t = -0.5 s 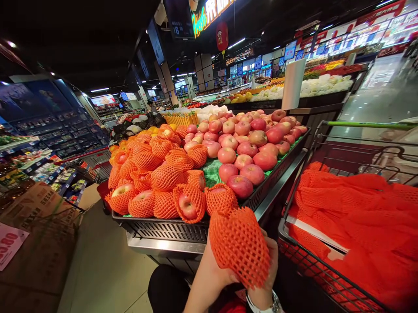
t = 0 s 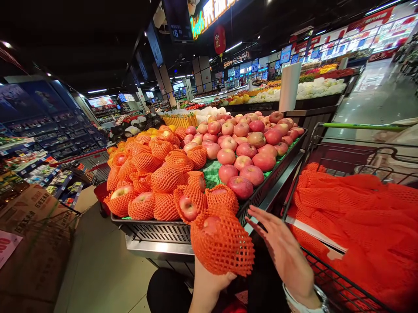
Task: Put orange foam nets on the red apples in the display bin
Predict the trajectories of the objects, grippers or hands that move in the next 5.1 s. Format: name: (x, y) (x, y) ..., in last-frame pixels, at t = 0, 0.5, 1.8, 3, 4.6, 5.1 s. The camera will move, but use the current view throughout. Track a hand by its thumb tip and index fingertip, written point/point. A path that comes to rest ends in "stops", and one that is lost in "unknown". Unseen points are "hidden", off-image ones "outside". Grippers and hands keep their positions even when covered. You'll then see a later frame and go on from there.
red apple: (221, 242) (247, 251) (226, 253) (225, 252) (207, 167) (207, 171)
orange foam net: (222, 243) (247, 251) (226, 253) (225, 252) (207, 167) (207, 171)
left hand: (232, 273)/(216, 236) outside/(234, 229) (202, 255)/(199, 224) (205, 250)/(213, 249) (120, 238)/(128, 225) (114, 239)/(119, 235)
right hand: (273, 241)/(253, 218) (246, 287)/(253, 222) unknown

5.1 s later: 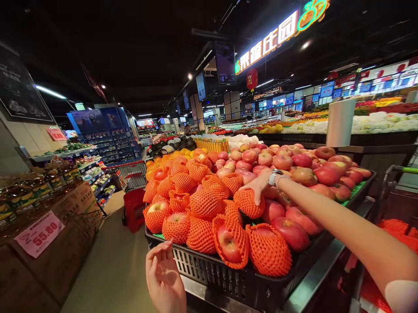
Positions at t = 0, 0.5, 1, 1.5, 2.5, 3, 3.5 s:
apple in orange foam net: (215, 186) (215, 186) (215, 186) (243, 172) (260, 270) (228, 289) (247, 213)
left hand: (155, 255)/(159, 252) (168, 244)/(170, 242) (169, 252)/(168, 251) (203, 262)/(193, 252) (240, 289)/(230, 267) outside/(205, 267) (236, 266)/(231, 208)

